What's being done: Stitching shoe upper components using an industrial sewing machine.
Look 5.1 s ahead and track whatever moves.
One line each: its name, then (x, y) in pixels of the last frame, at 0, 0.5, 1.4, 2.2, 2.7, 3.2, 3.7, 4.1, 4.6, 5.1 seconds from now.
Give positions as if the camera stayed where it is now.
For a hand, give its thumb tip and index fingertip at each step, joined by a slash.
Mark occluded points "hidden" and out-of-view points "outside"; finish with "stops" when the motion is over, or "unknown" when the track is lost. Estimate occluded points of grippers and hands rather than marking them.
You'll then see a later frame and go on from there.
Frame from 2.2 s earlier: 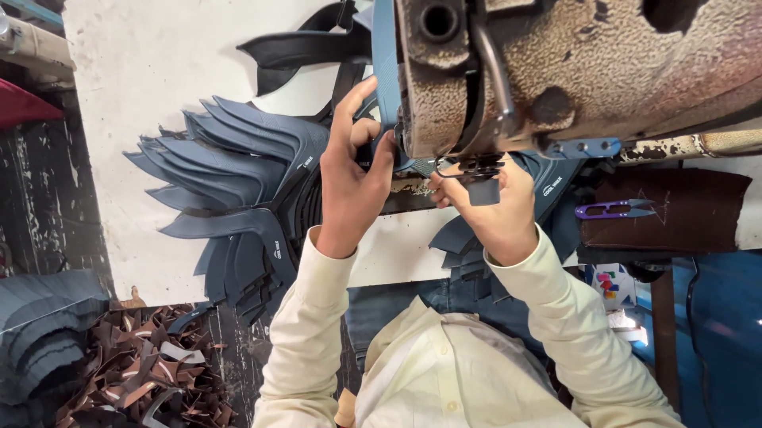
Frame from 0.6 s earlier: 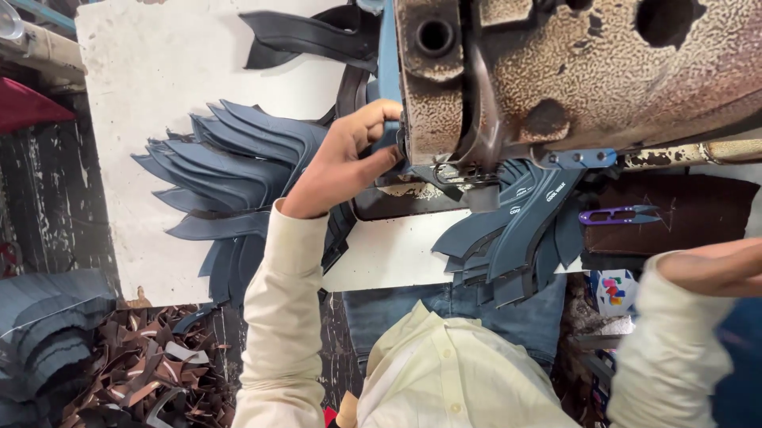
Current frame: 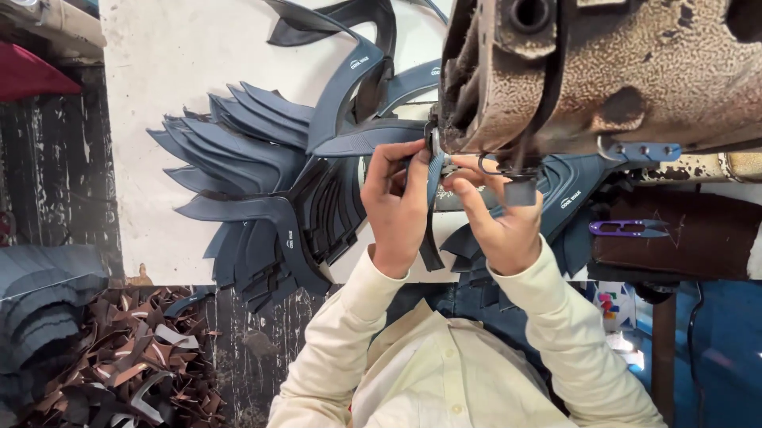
blue curved shoe upper piece: (417, 143) (415, 149) (391, 103) (409, 108) (417, 103) (401, 104) (411, 115) (375, 113) stops
blue curved shoe upper piece: (574, 184) (574, 184) (570, 211) (429, 213) (559, 200) (559, 200) (559, 200) (559, 200) (431, 211) (446, 216)
left hand: (422, 156)/(421, 148) (428, 187)/(407, 147) (410, 153)/(405, 97) (424, 200)/(408, 158) (388, 143)/(375, 106) (412, 148)/(415, 121) (413, 150)/(418, 120) (389, 170)/(369, 129) (425, 261)/(412, 223) (432, 223)/(417, 177)
right hand: (458, 185)/(459, 160) (446, 180)/(447, 165) (559, 169)/(580, 143) (468, 175)/(466, 170) (663, 224)/(672, 198) unknown

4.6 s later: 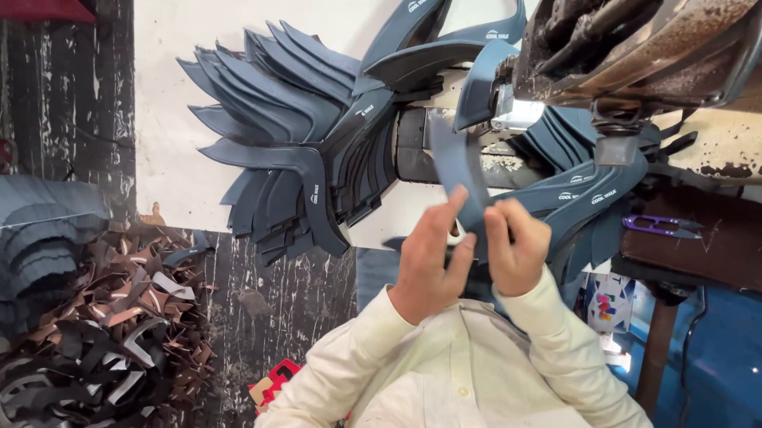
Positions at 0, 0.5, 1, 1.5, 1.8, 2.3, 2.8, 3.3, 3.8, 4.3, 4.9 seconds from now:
blue curved shoe upper piece: (467, 190) (487, 196) (488, 183) (476, 167) (477, 145) (488, 86) (477, 82) (472, 87) (491, 56) (495, 100) (511, 132)
left hand: (470, 237)/(468, 194) (488, 196)/(481, 144) (487, 167)/(477, 114) (474, 194)/(463, 135) (469, 168)/(469, 107) (482, 101)/(493, 30) (486, 119)/(496, 88) (479, 122)/(490, 89) (486, 111)/(509, 80) (482, 133)/(482, 107) (491, 187)/(469, 132)
right hand: (486, 211)/(486, 209) (525, 169)/(530, 134) (509, 152)/(508, 137) (509, 147)/(507, 131) (508, 147)/(508, 128) (510, 149)/(515, 130) (738, 202)/(758, 187) unknown

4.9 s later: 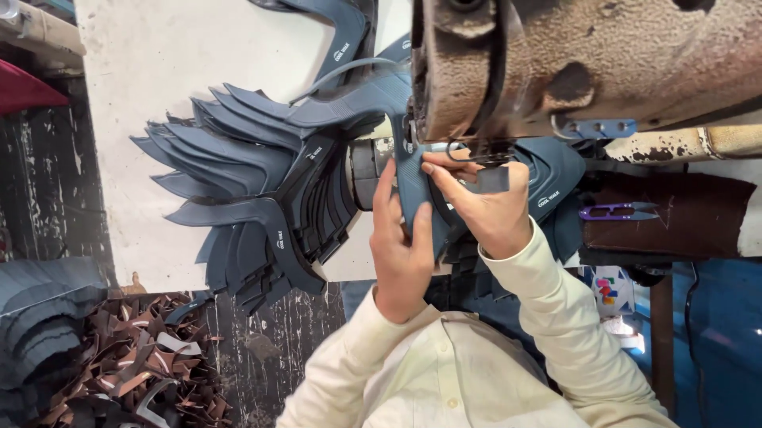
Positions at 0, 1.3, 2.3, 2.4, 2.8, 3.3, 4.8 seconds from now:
blue curved shoe upper piece: (411, 160) (332, 107) stops
blue curved shoe upper piece: (557, 185) (452, 219) (413, 184) (411, 185) (406, 147) (396, 102) (389, 113)
left hand: (423, 206)/(391, 161) (432, 213)/(421, 178) (417, 218)/(386, 164) (410, 212)/(387, 161) (400, 163)/(388, 110) (401, 128)/(391, 82) (399, 144)/(413, 114)
right hand: (435, 171)/(432, 153) (460, 250)/(488, 219) (433, 174)/(439, 171) (435, 173)/(444, 169) (432, 173)/(435, 161) (443, 175)/(448, 163) unknown

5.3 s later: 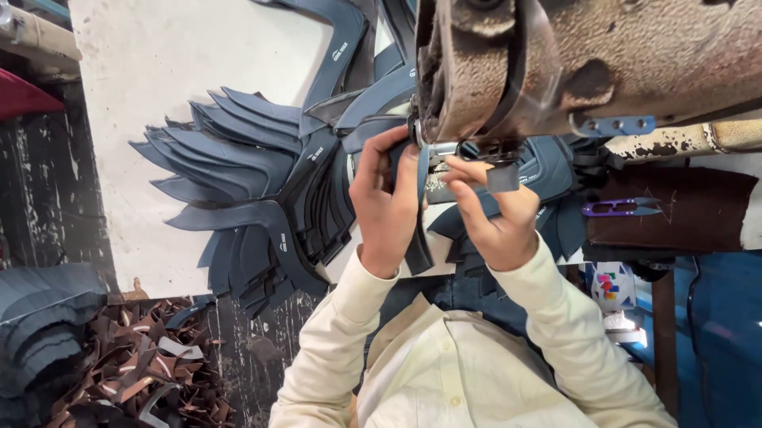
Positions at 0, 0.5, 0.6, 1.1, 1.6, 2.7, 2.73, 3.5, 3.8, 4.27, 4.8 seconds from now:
blue curved shoe upper piece: (407, 133) (410, 153) (412, 156) (404, 126) (385, 108) (384, 140) stops
left hand: (410, 150)/(408, 134) (416, 182)/(391, 140) (423, 207)/(389, 163) (411, 201)/(384, 155) (386, 150)/(385, 107) (415, 238)/(402, 220) (415, 238)/(404, 220) (416, 238)/(409, 227) (414, 241)/(405, 227) stops
right hand: (461, 182)/(459, 161) (432, 169)/(433, 152) (433, 168)/(432, 152) (432, 170)/(435, 152) (515, 117)/(513, 101) (552, 109)/(553, 104) (553, 111)/(555, 105) (535, 118)/(544, 105) (508, 76)/(508, 55) (547, 101)/(549, 117) (528, 91)/(528, 78)

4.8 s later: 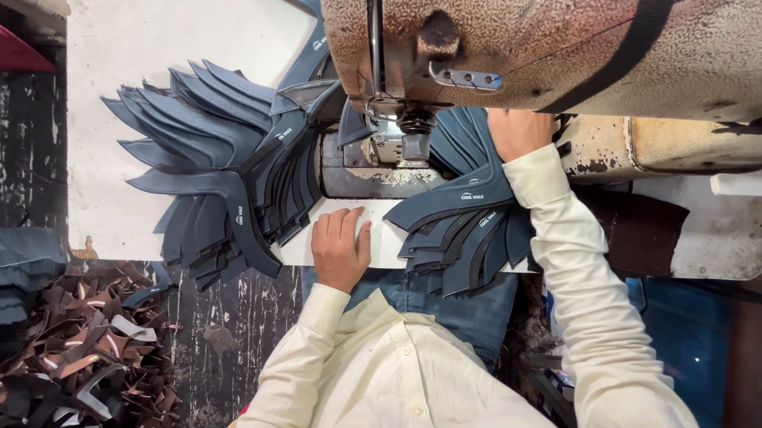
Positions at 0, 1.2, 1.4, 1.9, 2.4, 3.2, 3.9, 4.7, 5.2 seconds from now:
left hand: (368, 222)/(361, 209) (368, 221)/(362, 207) (367, 221)/(361, 209) (367, 221)/(360, 208) (365, 221)/(359, 208) (364, 222)/(359, 209) (363, 222)/(358, 208) (377, 304)/(374, 302) (402, 291)/(391, 278)
right hand: (495, 96)/(496, 86) (488, 98)/(497, 85) (488, 99)/(497, 86) (488, 99)/(496, 88) (496, 99)/(501, 96) (493, 99)/(501, 107) (490, 102)/(499, 98) (496, 98)/(503, 99) (503, 98)/(510, 104)

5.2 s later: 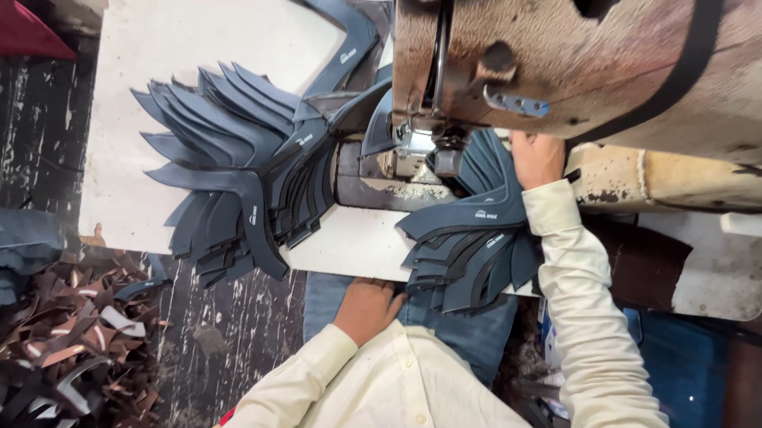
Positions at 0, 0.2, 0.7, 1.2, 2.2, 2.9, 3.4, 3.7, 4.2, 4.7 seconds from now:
left hand: (403, 297)/(393, 284) (417, 300)/(412, 290) (440, 302)/(439, 297) (402, 304)/(399, 291) (404, 301)/(392, 284) (437, 292)/(437, 293) (444, 291)/(441, 290) (436, 288)/(435, 284) (428, 284)/(429, 275) (415, 284)/(418, 270)
right hand: (516, 118)/(521, 124) (517, 117)/(522, 126) (516, 120)/(524, 122) (507, 119)/(512, 112) (503, 119)/(511, 103) (499, 126)/(515, 110) (497, 120)/(510, 102) (498, 126)/(514, 108) (504, 123)/(516, 115) (517, 127)/(521, 113)

